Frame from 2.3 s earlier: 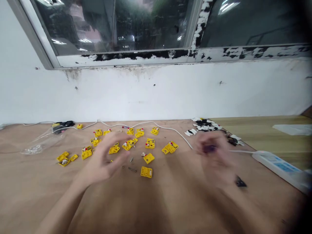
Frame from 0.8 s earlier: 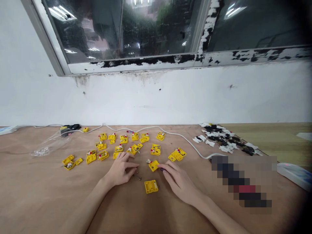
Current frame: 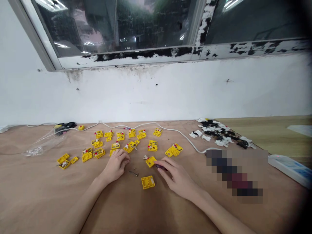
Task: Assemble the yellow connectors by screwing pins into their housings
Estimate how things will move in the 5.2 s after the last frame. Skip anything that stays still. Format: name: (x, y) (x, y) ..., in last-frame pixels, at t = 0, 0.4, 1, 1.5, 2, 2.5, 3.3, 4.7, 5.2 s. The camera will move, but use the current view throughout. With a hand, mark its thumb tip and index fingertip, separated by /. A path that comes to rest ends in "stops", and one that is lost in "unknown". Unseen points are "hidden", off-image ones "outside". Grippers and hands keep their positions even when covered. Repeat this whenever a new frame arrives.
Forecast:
purple-handled screwdriver: (161, 167) (161, 168) (164, 173) (167, 175) (163, 181) (160, 184) (162, 184) (159, 169) (157, 167)
open yellow connector housing: (148, 182) (148, 182) (149, 182) (151, 188) stops
left hand: (128, 159)/(130, 162) (144, 169)/(141, 163) (145, 187)/(151, 175) (157, 205)/(158, 181) (151, 201)/(153, 183) (153, 201)/(153, 183) stops
right hand: (161, 168)/(154, 163) (156, 172)/(150, 164) (157, 174)/(153, 175) (159, 177)/(157, 180) (157, 179)/(153, 180) (159, 182)/(155, 184) (155, 183)/(153, 183) (162, 166)/(160, 159) (157, 168)/(153, 162)

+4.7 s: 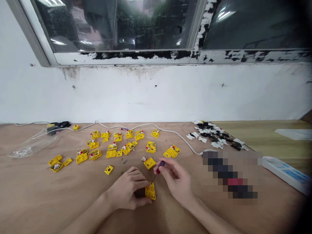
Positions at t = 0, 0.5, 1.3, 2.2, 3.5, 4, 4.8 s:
purple-handled screwdriver: (158, 171) (157, 169) hidden hidden (154, 172) (154, 172) (162, 165)
right hand: (161, 168)/(159, 161) (157, 171)/(153, 164) (152, 176)/(143, 169) (151, 178)/(142, 173) (154, 175)/(149, 171) (157, 176)/(149, 163) (161, 179)/(164, 187)

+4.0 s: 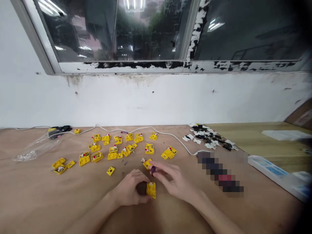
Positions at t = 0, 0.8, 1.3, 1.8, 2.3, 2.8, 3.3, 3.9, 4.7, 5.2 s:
purple-handled screwdriver: (153, 170) (160, 164) (164, 161) (156, 178) (154, 177) (154, 178) (152, 180) stops
open yellow connector housing: (151, 190) (152, 189) (141, 171) (132, 174) (134, 175) (131, 174) (132, 174) (133, 174) (133, 175) hidden
left hand: (150, 201)/(152, 185) (151, 202)/(154, 184) (146, 179)/(140, 167) (143, 176)/(138, 174) (132, 160)/(139, 172) (128, 161)/(135, 176) (130, 164)/(135, 176) (131, 165)/(136, 177) stops
right hand: (156, 174)/(149, 162) (160, 178)/(163, 184) (165, 164)/(164, 162) (157, 181)/(154, 181) (157, 181)/(152, 178) (155, 182)/(151, 178) (155, 184)/(150, 180) (154, 186)/(149, 180) (155, 187)/(149, 181) (151, 178)/(148, 187)

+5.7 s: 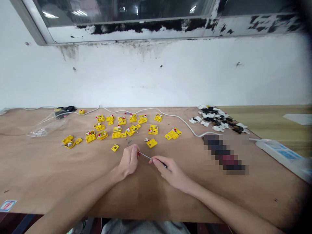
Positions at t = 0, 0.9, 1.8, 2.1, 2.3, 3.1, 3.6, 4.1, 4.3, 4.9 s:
purple-handled screwdriver: (153, 160) (154, 163) (158, 154) (165, 147) (165, 147) (174, 141) (175, 138) (162, 152) stops
flat yellow connector cover: (152, 143) (152, 143) (151, 143) (160, 138) (157, 138) (163, 140) stops
left hand: (136, 145)/(139, 156) (148, 153)/(152, 149) (123, 146)/(128, 145) (123, 143)/(126, 142) (120, 143)/(125, 141) (120, 143)/(123, 142) (127, 150)/(128, 152) (122, 150)/(126, 146) (116, 151)/(120, 144) (118, 148)/(112, 146)
right hand: (154, 159)/(151, 164) (150, 175)/(148, 161) (153, 156)/(152, 146) (161, 148)/(161, 142) (162, 147)/(160, 138) (170, 140)/(168, 138) (170, 140)/(171, 138) (161, 153)/(156, 151) stops

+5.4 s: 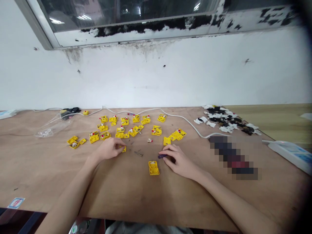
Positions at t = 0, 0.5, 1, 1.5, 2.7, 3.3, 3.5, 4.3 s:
purple-handled screwdriver: (164, 156) (173, 155) (177, 156) (183, 157) stops
small metal pin: (139, 154) (139, 154) (139, 154) (139, 154) (144, 153) (160, 155) (159, 159) (160, 160)
left hand: (123, 149)/(126, 148) (149, 165)/(140, 161) (152, 175)/(155, 165) (125, 151)/(126, 147) (139, 152)/(140, 153) (147, 155)/(143, 157) (139, 155)/(138, 153) (114, 145)/(117, 145)
right hand: (165, 157)/(158, 156) (172, 156)/(168, 155) (165, 168)/(160, 153) (158, 175)/(151, 162) (163, 156)/(158, 153) (164, 153)/(161, 153) (163, 155)/(160, 155) (174, 153)/(166, 149)

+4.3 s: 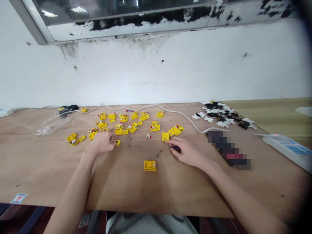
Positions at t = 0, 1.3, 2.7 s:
small white and red insert: (149, 136) (149, 137) (155, 157)
left hand: (113, 142)/(116, 141) (149, 138)/(149, 137) (156, 173)/(153, 158)
right hand: (172, 148)/(165, 145) (170, 148)/(164, 145) (156, 158)/(154, 156)

